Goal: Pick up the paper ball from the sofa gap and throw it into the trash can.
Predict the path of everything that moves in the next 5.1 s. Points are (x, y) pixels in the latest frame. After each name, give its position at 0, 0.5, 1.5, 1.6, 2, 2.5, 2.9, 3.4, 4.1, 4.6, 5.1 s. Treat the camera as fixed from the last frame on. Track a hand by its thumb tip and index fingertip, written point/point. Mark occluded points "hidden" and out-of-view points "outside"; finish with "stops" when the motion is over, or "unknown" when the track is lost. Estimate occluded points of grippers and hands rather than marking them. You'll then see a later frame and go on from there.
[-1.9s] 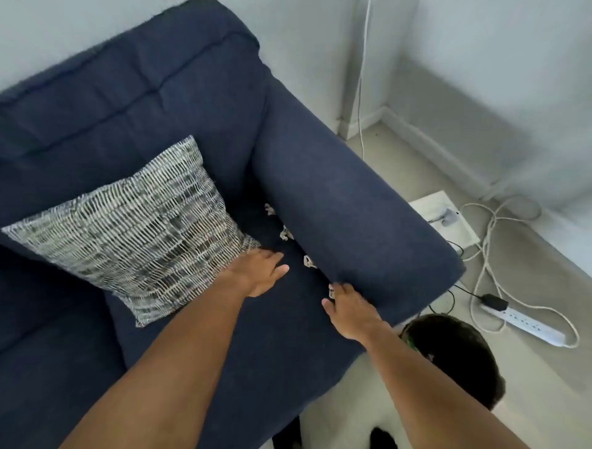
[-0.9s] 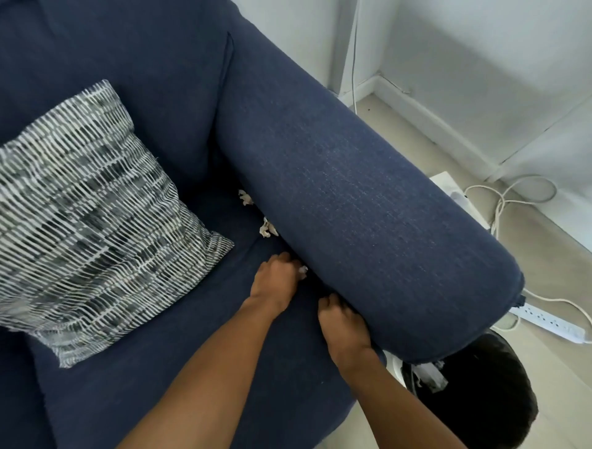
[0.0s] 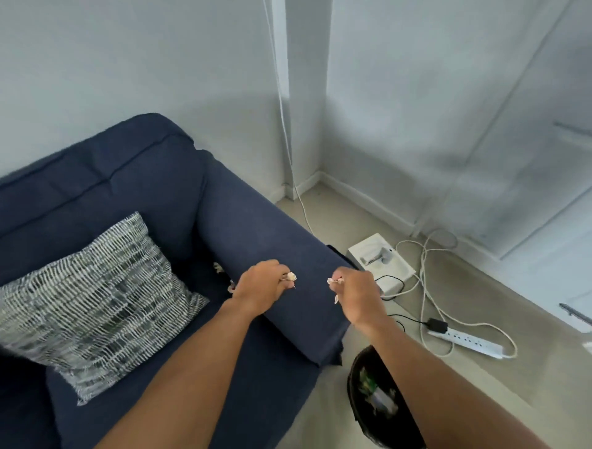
crumpled paper ball: (333, 282) (449, 314) (421, 399) (421, 399) (421, 399) (421, 399) (421, 399) hidden hidden hidden hidden
crumpled paper ball: (290, 277) (394, 302) (401, 353) (401, 352) (410, 392) (410, 392) (410, 392) hidden hidden hidden hidden
left hand: (293, 280)/(287, 279) (408, 306)/(397, 301) (421, 362)/(411, 356) (422, 363)/(411, 355) (433, 380)/(423, 335) (434, 365)/(422, 323) (389, 317)/(376, 276) (241, 278)/(230, 247) (209, 276)/(208, 256) (224, 269)/(219, 263) (221, 269)/(224, 268)
right hand: (338, 282)/(341, 291) (461, 319)/(458, 321) (451, 381)/(455, 370) (450, 381)/(455, 369) (455, 374)/(461, 364) (444, 363)/(453, 343) (406, 318)/(419, 292) (257, 274)/(273, 245) (202, 289)/(219, 272) (233, 286)/(232, 285) (240, 296)/(241, 293)

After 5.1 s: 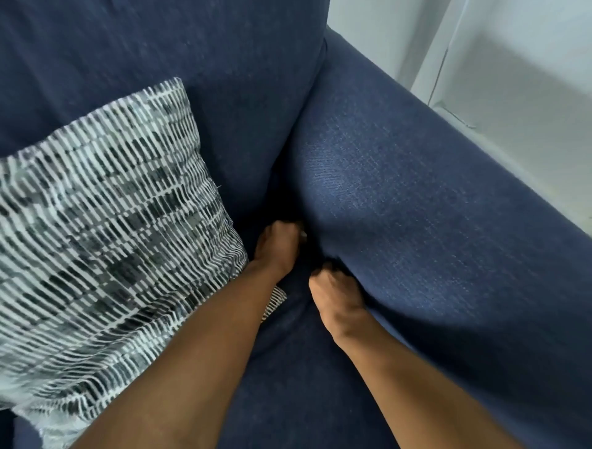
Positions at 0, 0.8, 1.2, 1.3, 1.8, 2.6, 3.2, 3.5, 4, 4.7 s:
crumpled paper ball: (302, 235) (352, 231) outside outside hidden outside outside outside outside hidden
left hand: (297, 240)/(300, 239) (333, 231)/(340, 239) outside outside unknown
right hand: (329, 300)/(330, 295) (472, 331)/(452, 328) unknown

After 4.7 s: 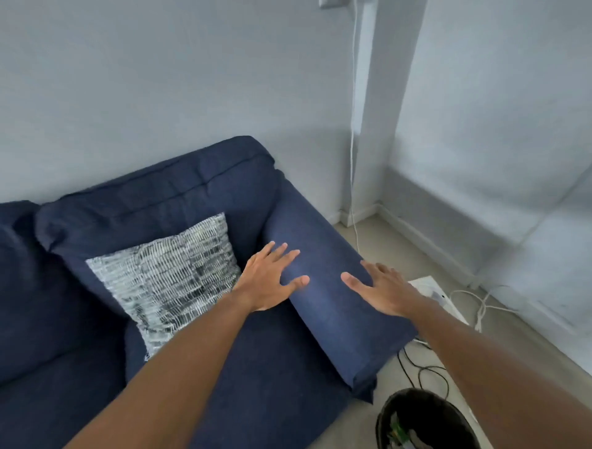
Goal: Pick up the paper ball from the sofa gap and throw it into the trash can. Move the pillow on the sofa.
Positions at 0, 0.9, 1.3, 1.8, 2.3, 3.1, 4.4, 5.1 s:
black and white patterned pillow: (171, 278) (171, 278) (190, 289) (193, 290) (192, 299) (221, 381) stops
left hand: (306, 277)/(297, 248) (108, 297)/(86, 285) (126, 296)/(94, 292) (130, 296)/(116, 294) (119, 294)/(118, 295) (151, 378)/(151, 390) (144, 298)/(126, 294) (174, 296)/(168, 292)
right hand: (344, 273)/(363, 261) (168, 267)/(199, 244) (182, 268)/(212, 248) (186, 268)/(208, 254) (180, 263)/(205, 252) (217, 338)/(241, 324) (183, 278)/(203, 262) (194, 286)/(208, 272)

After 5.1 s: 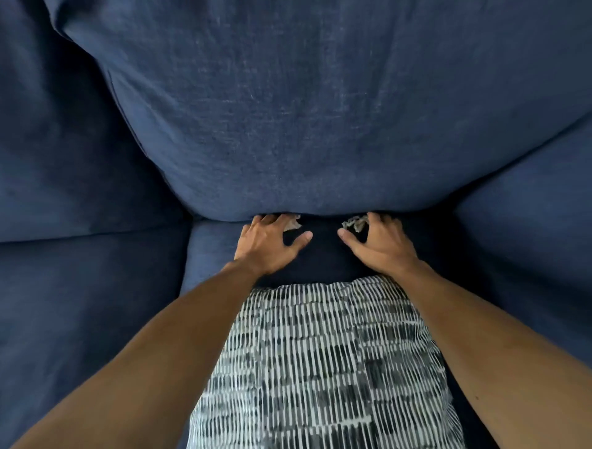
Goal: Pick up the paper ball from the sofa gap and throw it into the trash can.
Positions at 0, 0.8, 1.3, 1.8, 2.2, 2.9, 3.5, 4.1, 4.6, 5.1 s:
crumpled paper ball: (292, 223) (287, 228) (321, 210) outside hidden outside outside outside hidden hidden
crumpled paper ball: (355, 223) (367, 225) (464, 219) outside hidden outside outside hidden hidden hidden
left hand: (309, 233)/(296, 216) (289, 231)/(291, 231) (322, 216)/(324, 215) outside unknown
right hand: (342, 230)/(368, 212) (366, 228)/(372, 239) (458, 223)/(471, 243) outside unknown

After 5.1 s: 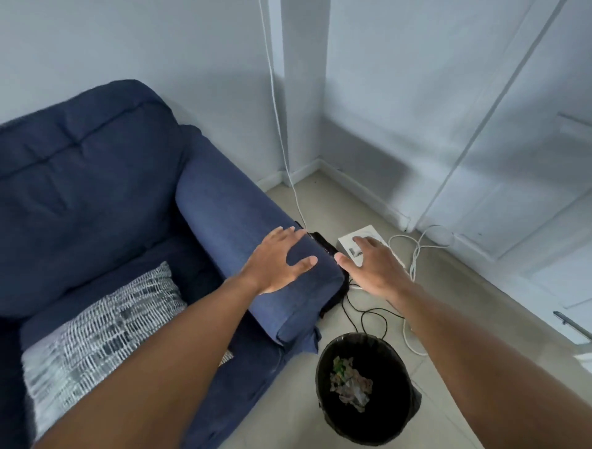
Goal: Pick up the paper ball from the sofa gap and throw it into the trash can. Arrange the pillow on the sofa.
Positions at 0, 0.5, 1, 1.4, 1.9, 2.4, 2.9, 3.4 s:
black and white patterned pillow: (102, 343) (102, 343) (102, 343) (102, 343) (116, 363) (98, 355) (25, 275) (40, 253)
left hand: (315, 258)/(303, 228) (130, 244)/(116, 216) outside (20, 372)/outside (36, 376)/(27, 390) (10, 358)/(13, 373) outside outside
right hand: (338, 254)/(354, 242) (179, 228)/(205, 205) (57, 290)/(93, 257) (101, 308)/(139, 277) (127, 316)/(166, 288) (111, 305)/(148, 274) (61, 243)/(93, 206) (79, 234)/(107, 206)

